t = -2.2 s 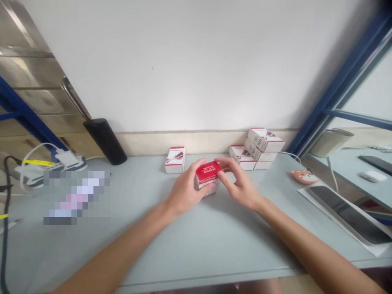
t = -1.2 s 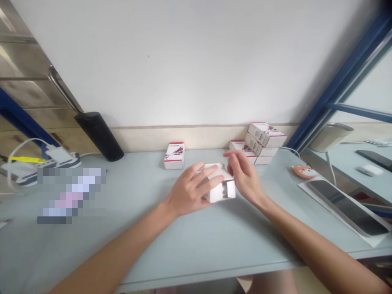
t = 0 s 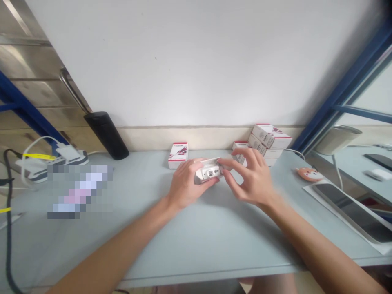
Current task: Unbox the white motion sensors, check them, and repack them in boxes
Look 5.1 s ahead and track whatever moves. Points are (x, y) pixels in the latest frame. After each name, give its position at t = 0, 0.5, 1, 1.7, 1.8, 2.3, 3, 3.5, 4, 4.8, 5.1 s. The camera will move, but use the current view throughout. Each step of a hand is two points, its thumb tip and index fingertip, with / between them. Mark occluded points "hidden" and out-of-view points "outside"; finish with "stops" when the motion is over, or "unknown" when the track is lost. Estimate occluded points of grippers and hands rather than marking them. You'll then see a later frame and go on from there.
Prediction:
red and white sensor box: (208, 171) (207, 169) (209, 168) (209, 167) (210, 167) (199, 160) (207, 165) (219, 174) (216, 166) (210, 157) (211, 156)
white motion sensor: hidden hidden hidden hidden hidden hidden hidden hidden (231, 158) (238, 153) (214, 170)
clear plastic bag: hidden hidden hidden hidden hidden hidden hidden hidden (234, 156) (245, 151) (220, 164)
white mounting bracket: hidden hidden hidden hidden hidden (230, 168) (219, 184) stops
left hand: (216, 180)/(209, 165) (207, 174)/(207, 171) (205, 172)/(209, 166) (206, 176)/(214, 173) (205, 177)/(213, 173) (201, 167)/(197, 154) (202, 173)/(215, 163) (209, 178)/(225, 165) (209, 175)/(216, 156) (221, 170)/(221, 154) (217, 177)/(213, 171)
right hand: (226, 172)/(221, 163) (221, 175)/(214, 165) (227, 171)/(229, 173) (217, 177)/(213, 171) (215, 177)/(213, 172) (224, 164)/(226, 164) (224, 167)/(222, 165) (221, 164)/(220, 165) (244, 148)/(241, 148) (261, 145)/(258, 147) (234, 154)/(230, 156)

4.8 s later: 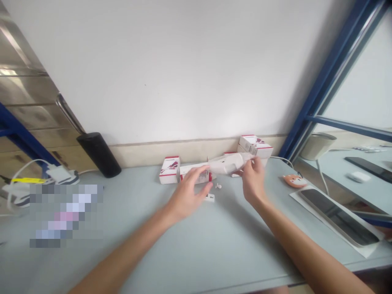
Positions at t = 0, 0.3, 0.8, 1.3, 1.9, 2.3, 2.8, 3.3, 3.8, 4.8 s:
white motion sensor: (225, 165) (202, 184) (200, 187) (188, 187) (190, 193) (192, 190) (197, 198) (199, 201) (198, 202) (194, 198)
clear plastic bag: (232, 163) (207, 178) (210, 173) hidden hidden hidden hidden hidden hidden hidden
left hand: (208, 184)/(208, 168) (204, 191)/(202, 185) (192, 184)/(204, 184) (182, 181)/(195, 178) (186, 185)/(197, 184) (187, 185)/(199, 184) (192, 189)/(205, 195) (192, 194)/(206, 191) (192, 195)/(206, 192) (187, 191)/(200, 190)
right hand: (244, 157)/(243, 158) (219, 167)/(217, 169) (223, 166)/(225, 168) (210, 147)/(213, 147) (206, 169)/(204, 172) (210, 165)/(213, 175) (268, 135)/(264, 144) (268, 135)/(269, 150) (267, 138)/(267, 147) (235, 155)/(238, 164)

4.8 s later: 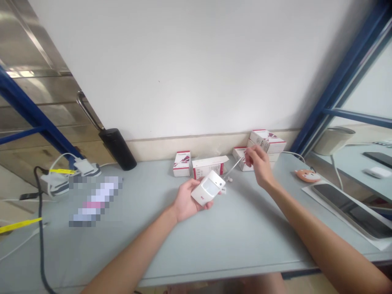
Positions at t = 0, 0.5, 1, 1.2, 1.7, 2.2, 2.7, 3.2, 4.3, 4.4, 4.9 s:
white motion sensor: (208, 189) (205, 186) (199, 179) (194, 176) (196, 177) (199, 179) (199, 180) (198, 178) (206, 184) (206, 185) (203, 181)
clear plastic bag: hidden hidden hidden (207, 153) (226, 153) (231, 154) (229, 158) (230, 158) (231, 165) (230, 165) (216, 159)
left hand: (201, 182)/(213, 181) (199, 181)/(211, 180) (192, 176)/(203, 172) (189, 172)/(198, 169) (191, 172)/(199, 171) (193, 174)/(204, 172) (193, 174)/(206, 173) (192, 172)/(205, 171) (201, 176)/(213, 176) (202, 177)/(215, 179) (198, 173)/(209, 174)
right hand: (247, 148)/(251, 157) (222, 170)/(231, 177) (220, 153)/(222, 148) (213, 150)/(216, 148) (242, 144)/(246, 147) (246, 148)/(250, 149) (245, 148)/(248, 149) (246, 148)/(249, 150) (241, 153)/(244, 153) (238, 155)/(241, 154) (218, 170)/(216, 168)

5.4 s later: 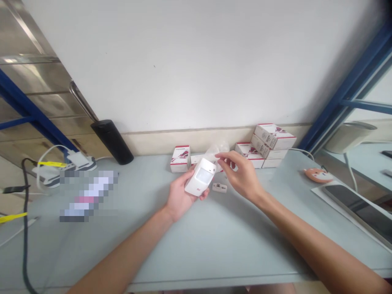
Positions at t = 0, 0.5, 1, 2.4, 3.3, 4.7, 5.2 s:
white motion sensor: (200, 177) (197, 178) (200, 178) (206, 178) (198, 169) (207, 175) (206, 167)
clear plastic bag: (215, 154) (212, 153) (214, 154) (206, 178) (195, 166) (206, 176) (204, 167)
left hand: (196, 170)/(206, 168) (192, 166)/(201, 167) (197, 169)/(204, 168) (205, 186)/(204, 168) (189, 163)/(193, 159) (202, 176)/(199, 160) (194, 173)/(200, 170)
right hand: (221, 162)/(216, 159) (210, 176)/(204, 176) (212, 166)/(210, 172) (212, 173)/(208, 168) (211, 172)/(208, 162) (221, 161)/(227, 170) (222, 159)/(227, 170)

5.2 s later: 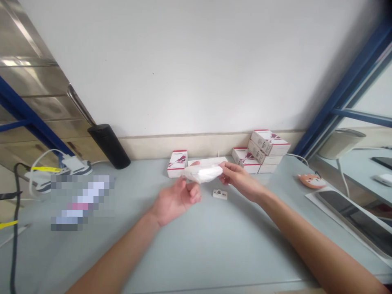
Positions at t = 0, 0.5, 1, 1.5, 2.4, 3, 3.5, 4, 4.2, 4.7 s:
red and white sensor box: (208, 162) (208, 162) (208, 162) (208, 162) (211, 176) (208, 181) (207, 182) (205, 180) (205, 179) (211, 185)
white motion sensor: (203, 173) (201, 179) (192, 175) (191, 188) (227, 154) (222, 156) (221, 159) (219, 159) (218, 159) (216, 156)
clear plastic bag: (200, 173) (201, 179) (191, 174) (190, 186) (227, 151) (222, 153) (220, 157) (218, 156) stops
left hand: (190, 180)/(197, 177) (188, 170)/(199, 183) (177, 165)/(185, 172) (181, 168)/(185, 183) (203, 178)/(202, 162) (204, 182)/(201, 165) (204, 183)/(201, 165) (203, 180)/(201, 164) (203, 180)/(200, 164) (209, 184)/(202, 166)
right hand: (218, 165)/(223, 176) (217, 165)/(221, 175) (212, 176)/(214, 182) (200, 207)/(197, 181) (225, 166)/(225, 146) (221, 172)/(217, 149) (219, 173)/(220, 147) unknown

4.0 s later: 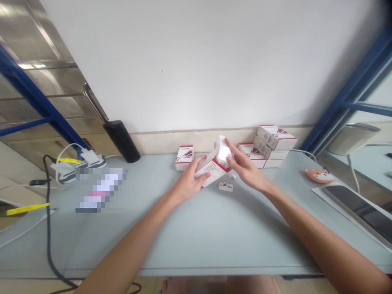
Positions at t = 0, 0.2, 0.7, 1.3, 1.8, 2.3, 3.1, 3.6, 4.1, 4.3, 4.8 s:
red and white sensor box: (212, 170) (212, 169) (217, 174) (214, 180) (210, 182) (207, 183) (208, 182) (209, 180) (210, 177) (203, 169) (209, 174)
white motion sensor: (225, 152) (224, 152) (222, 149) (212, 160) (207, 166) hidden hidden hidden hidden hidden hidden
clear plastic bag: (224, 150) (223, 150) (223, 147) (212, 158) (207, 164) hidden hidden hidden hidden hidden hidden
left hand: (210, 172)/(207, 158) (209, 172)/(206, 158) (215, 176)/(208, 159) (214, 178)/(202, 157) (207, 176)/(201, 166) (198, 170)/(203, 171) (203, 170)/(208, 167) (202, 170)/(207, 160) (204, 172)/(201, 163) (194, 162)/(191, 158) (210, 177)/(204, 159)

